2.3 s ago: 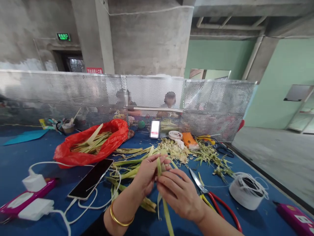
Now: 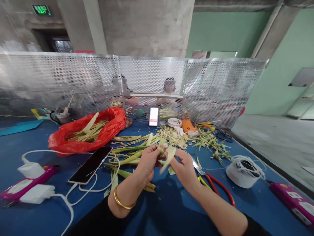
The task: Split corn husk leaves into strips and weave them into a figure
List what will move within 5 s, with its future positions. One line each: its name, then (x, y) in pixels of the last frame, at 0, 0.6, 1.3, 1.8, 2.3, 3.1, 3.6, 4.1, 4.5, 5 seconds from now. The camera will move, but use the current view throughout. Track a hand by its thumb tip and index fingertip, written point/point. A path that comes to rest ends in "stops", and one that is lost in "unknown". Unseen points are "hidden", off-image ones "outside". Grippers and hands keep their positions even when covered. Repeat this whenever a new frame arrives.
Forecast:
partly woven corn husk figure: (166, 155) (173, 158) (166, 154) (162, 158) (170, 155) (168, 158) (168, 157) (168, 148) (164, 148) (163, 149)
left hand: (167, 148)/(167, 149) (172, 151)/(172, 150) (167, 145)/(165, 144) (167, 148)/(166, 145) (173, 154)/(172, 153) (177, 155)/(173, 159) (178, 159)/(172, 163) (168, 146)/(166, 146) (167, 146)/(165, 152) (165, 146)/(163, 149)
right hand: (167, 153)/(168, 164) (172, 145)/(180, 155) (169, 147)/(170, 152) (170, 156)/(161, 156) (176, 149)/(170, 149) (176, 143)/(178, 133) (171, 152)/(168, 154) (172, 149)/(172, 146) (172, 150)/(168, 151) (174, 149)/(168, 145)

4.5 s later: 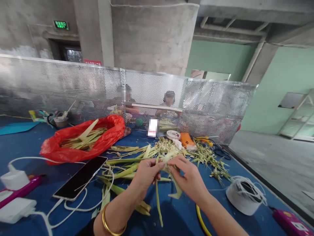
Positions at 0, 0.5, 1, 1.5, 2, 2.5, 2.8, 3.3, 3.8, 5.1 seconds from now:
partly woven corn husk figure: (163, 164) (163, 165) (163, 163) (164, 163) (165, 165) (166, 168) (169, 172) (180, 188) (187, 198) (170, 171)
left hand: (168, 162)/(165, 169) (165, 162)/(163, 165) (166, 163)/(162, 164) (166, 164)/(164, 166) (167, 165)/(165, 166) (169, 170)/(166, 176) (168, 174)/(169, 180) (177, 193)/(172, 199) (188, 210)/(186, 214) (174, 168)/(173, 175)
right hand: (172, 167)/(167, 168) (174, 166)/(168, 161) (185, 155)/(179, 159) (173, 163)/(175, 176) (174, 166)/(178, 178) (172, 168)/(177, 179) (173, 165)/(170, 169) (175, 163)/(179, 171) (192, 147)/(194, 156) (180, 159)/(180, 169)

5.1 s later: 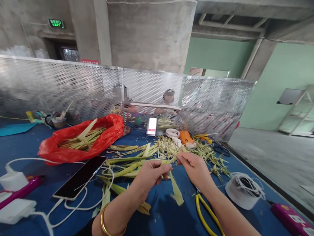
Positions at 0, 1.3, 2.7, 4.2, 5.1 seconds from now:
partly woven corn husk figure: (169, 167) (161, 161) (168, 169) (173, 172) (169, 171)
left hand: (173, 164)/(173, 171) (163, 155)/(162, 157) (172, 160)/(171, 168) (177, 167)/(178, 177) (175, 171)/(170, 178)
right hand: (179, 155)/(179, 165) (170, 166)/(171, 159) (171, 161)/(173, 168) (175, 156)/(173, 165) (174, 165)/(179, 173)

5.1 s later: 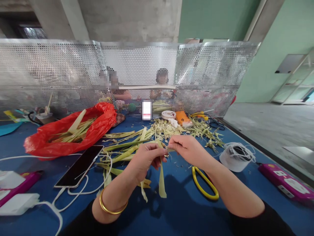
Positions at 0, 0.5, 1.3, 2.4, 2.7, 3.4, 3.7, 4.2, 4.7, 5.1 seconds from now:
partly woven corn husk figure: (162, 151) (156, 146) (155, 148) (159, 145) (160, 149) (164, 154) (169, 157) (170, 154) (167, 159) (169, 155)
left hand: (168, 151)/(163, 157) (159, 138)/(160, 137) (158, 138)/(160, 138) (155, 136)/(161, 141) (164, 143)/(161, 147) (169, 152)/(170, 161) (171, 155)/(169, 165) (173, 147)/(171, 149) (172, 160)/(173, 167) (172, 148)/(175, 155)
right hand: (168, 145)/(173, 152) (160, 152)/(161, 152) (159, 155)/(158, 161) (165, 140)/(162, 136) (164, 142)/(166, 148) (163, 146)/(165, 148) (162, 147)/(165, 149) (166, 140)/(169, 144) (164, 143)/(167, 147) (168, 137)/(171, 143)

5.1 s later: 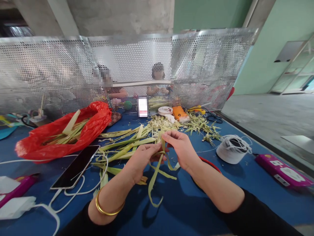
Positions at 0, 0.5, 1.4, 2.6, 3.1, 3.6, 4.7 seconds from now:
partly woven corn husk figure: (163, 151) (159, 147) (152, 148) (151, 147) (155, 150) (152, 148) (155, 144)
left hand: (166, 145)/(169, 151) (161, 141)/(161, 143) (156, 140)/(153, 145) (151, 139)/(154, 140) (154, 140)/(157, 141) (154, 138)/(156, 141) (158, 141)/(158, 142)
right hand: (161, 134)/(165, 140) (160, 135)/(160, 137) (158, 143)/(160, 149) (156, 145)/(159, 151) (150, 154)/(154, 159) unknown

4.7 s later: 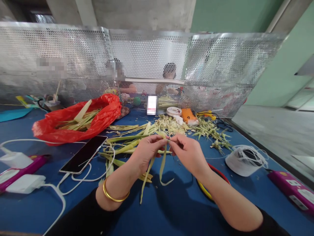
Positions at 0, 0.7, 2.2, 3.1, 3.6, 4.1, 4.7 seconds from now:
partly woven corn husk figure: (165, 142) (166, 143) (164, 149) (161, 145) (159, 147) stops
left hand: (170, 140)/(168, 140) (168, 141)/(168, 139) (169, 145)/(170, 147) (158, 133)/(164, 138) (161, 138)/(163, 138) (159, 135)/(164, 135) (163, 137)/(164, 136)
right hand: (169, 143)/(170, 148) (168, 141)/(166, 144) (171, 144)/(174, 151) (164, 145)/(170, 147) (167, 151)/(168, 160) (158, 154)/(165, 159) (162, 147)/(163, 149)

